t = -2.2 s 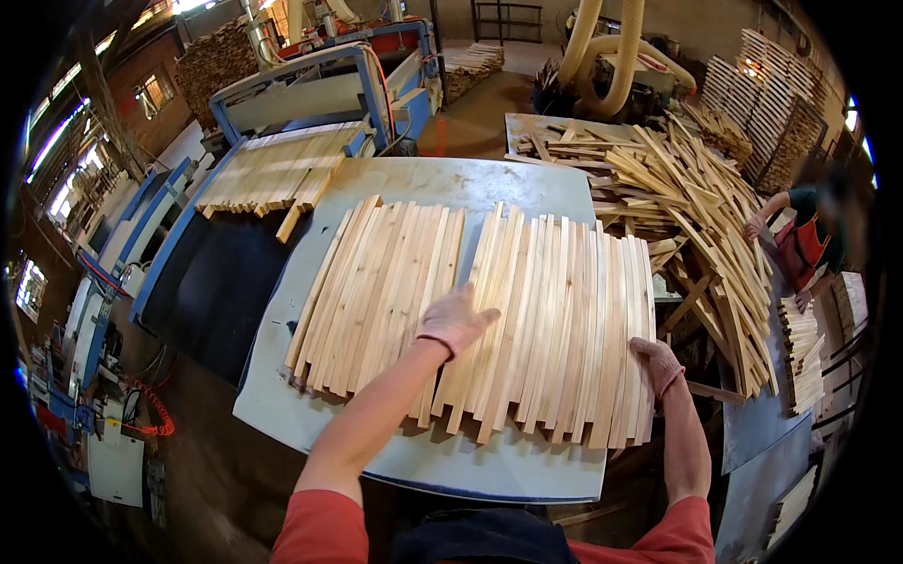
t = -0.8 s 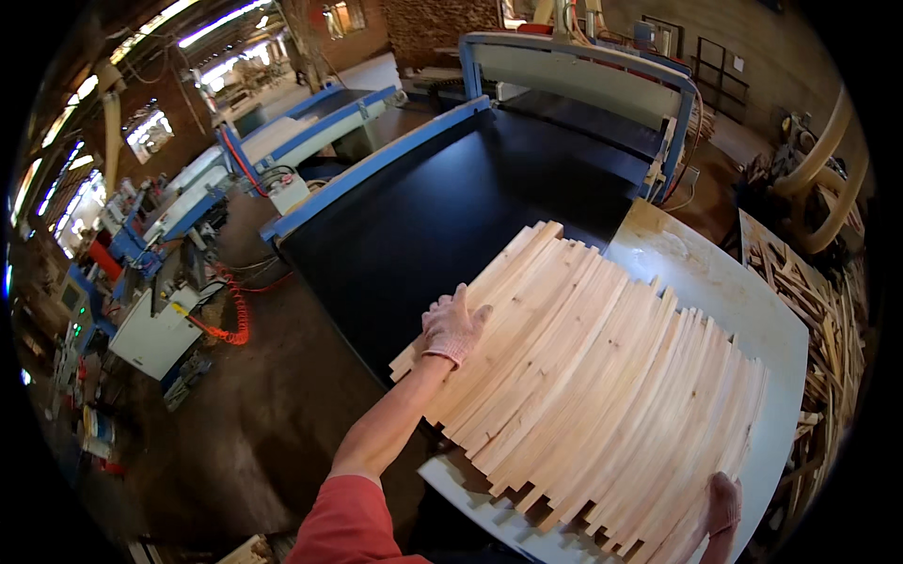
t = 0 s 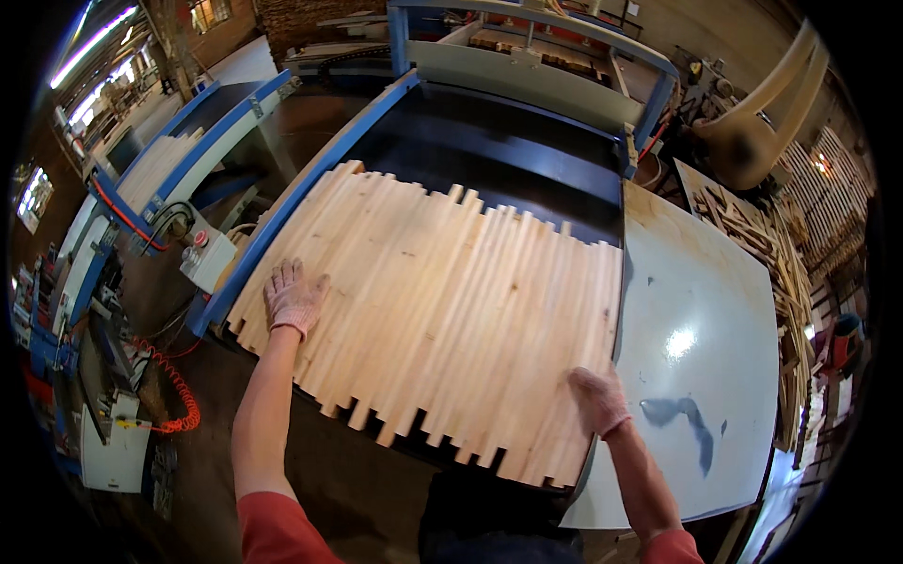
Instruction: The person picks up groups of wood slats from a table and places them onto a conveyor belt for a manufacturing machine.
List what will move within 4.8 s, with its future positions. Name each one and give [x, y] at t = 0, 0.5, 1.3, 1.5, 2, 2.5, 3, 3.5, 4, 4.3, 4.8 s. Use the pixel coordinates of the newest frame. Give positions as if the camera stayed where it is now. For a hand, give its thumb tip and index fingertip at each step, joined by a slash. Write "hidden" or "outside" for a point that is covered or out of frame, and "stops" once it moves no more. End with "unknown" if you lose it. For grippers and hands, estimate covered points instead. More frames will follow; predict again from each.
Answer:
wide batch of pale wood slats: [430, 317] [455, 310] hidden hidden hidden hidden hidden hidden hidden hidden hidden
left hand: [325, 277]/[296, 257] [341, 281]/[321, 259] [635, 529]/[627, 526] [574, 510]/[572, 505] [608, 520]/[608, 514] outside outside outside outside outside unknown
right hand: [580, 375]/[581, 360] [555, 373]/[580, 365] outside outside outside outside unknown

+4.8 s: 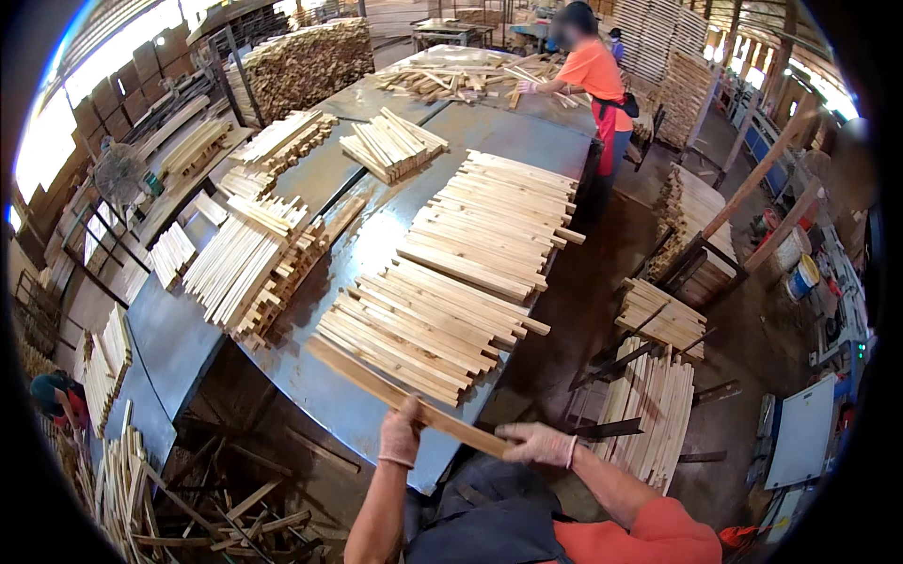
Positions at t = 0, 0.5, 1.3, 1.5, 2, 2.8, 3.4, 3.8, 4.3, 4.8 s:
single wood slat: [409, 399] [439, 242] hidden hidden hidden hidden hidden hidden hidden hidden
smaller batch of pale wood slats: [419, 330] [419, 330] [419, 330] [419, 330] [434, 323] [416, 356] [434, 430] [432, 431] [408, 432] [317, 516]
left hand: [412, 397]/[418, 395] [402, 457]/[411, 454] [397, 464]/[390, 470] [387, 452]/[388, 456] [384, 413]/[375, 417] [384, 406]/[362, 407] [390, 472]/[386, 466] [400, 474]/[396, 470] [391, 492]/[378, 485] outside
right hand: [503, 456]/[497, 432] [469, 334]/[466, 333] [520, 321]/[525, 312] [531, 301]/[549, 287] [539, 296]/[534, 308] [469, 305]/[486, 297] [509, 395]/[515, 398] [496, 397]/[497, 398] [475, 389]/[473, 390] [344, 439]/[346, 440]

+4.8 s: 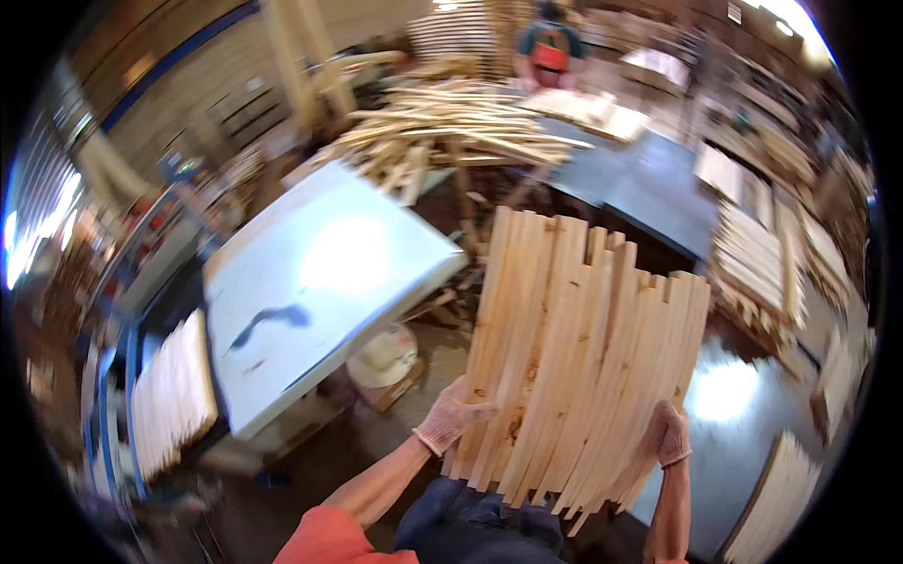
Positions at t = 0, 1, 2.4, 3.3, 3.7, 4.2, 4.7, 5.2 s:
wide batch of pale wood slats: [172, 395] [172, 395] [132, 365] [102, 385] [50, 391] stops
smaller batch of pale wood slats: [576, 364] [279, 334] [251, 293] [192, 295] [181, 308] stops
left hand: [496, 407]/[488, 383] [240, 355]/[243, 361] [187, 360]/[176, 353] [128, 439]/[115, 436] [94, 455]/[82, 456] [103, 468]/[94, 473] outside outside
right hand: [667, 402]/[659, 401] [349, 292]/[361, 294] [308, 247]/[324, 242] [228, 309]/[228, 275] [237, 316]/[235, 287] [246, 312]/[243, 284] [257, 296]/[252, 277] [203, 332]/[195, 313]

